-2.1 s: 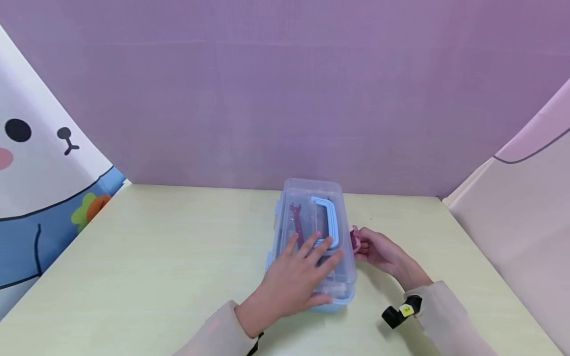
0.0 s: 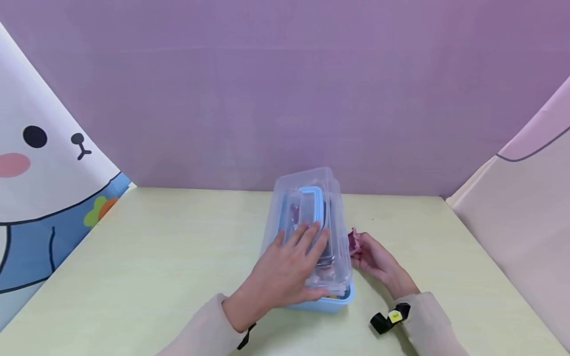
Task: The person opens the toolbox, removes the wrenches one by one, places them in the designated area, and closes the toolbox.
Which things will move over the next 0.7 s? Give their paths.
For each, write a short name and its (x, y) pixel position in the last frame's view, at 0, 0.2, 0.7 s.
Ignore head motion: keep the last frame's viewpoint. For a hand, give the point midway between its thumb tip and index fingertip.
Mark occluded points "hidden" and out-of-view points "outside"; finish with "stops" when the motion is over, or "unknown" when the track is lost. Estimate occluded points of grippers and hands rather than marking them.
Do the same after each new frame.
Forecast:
left hand: (327, 263) (326, 260) (316, 254)

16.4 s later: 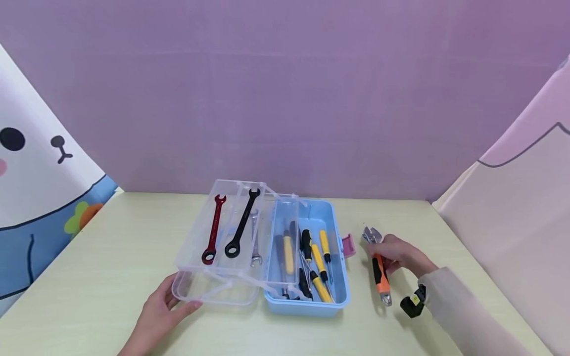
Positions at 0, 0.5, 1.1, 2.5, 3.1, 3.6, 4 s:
orange-handled adjustable wrench: (379, 266) (377, 271) (374, 274) stops
right hand: (372, 258) (372, 263) (368, 266) (355, 224) (325, 211) (292, 212) (270, 222)

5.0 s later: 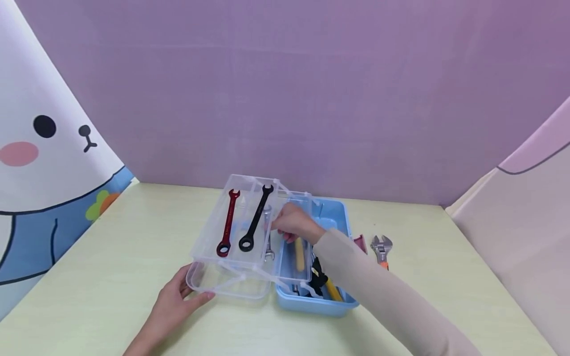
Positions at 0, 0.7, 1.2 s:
silver open-end wrench: (268, 233) (278, 233) (282, 233)

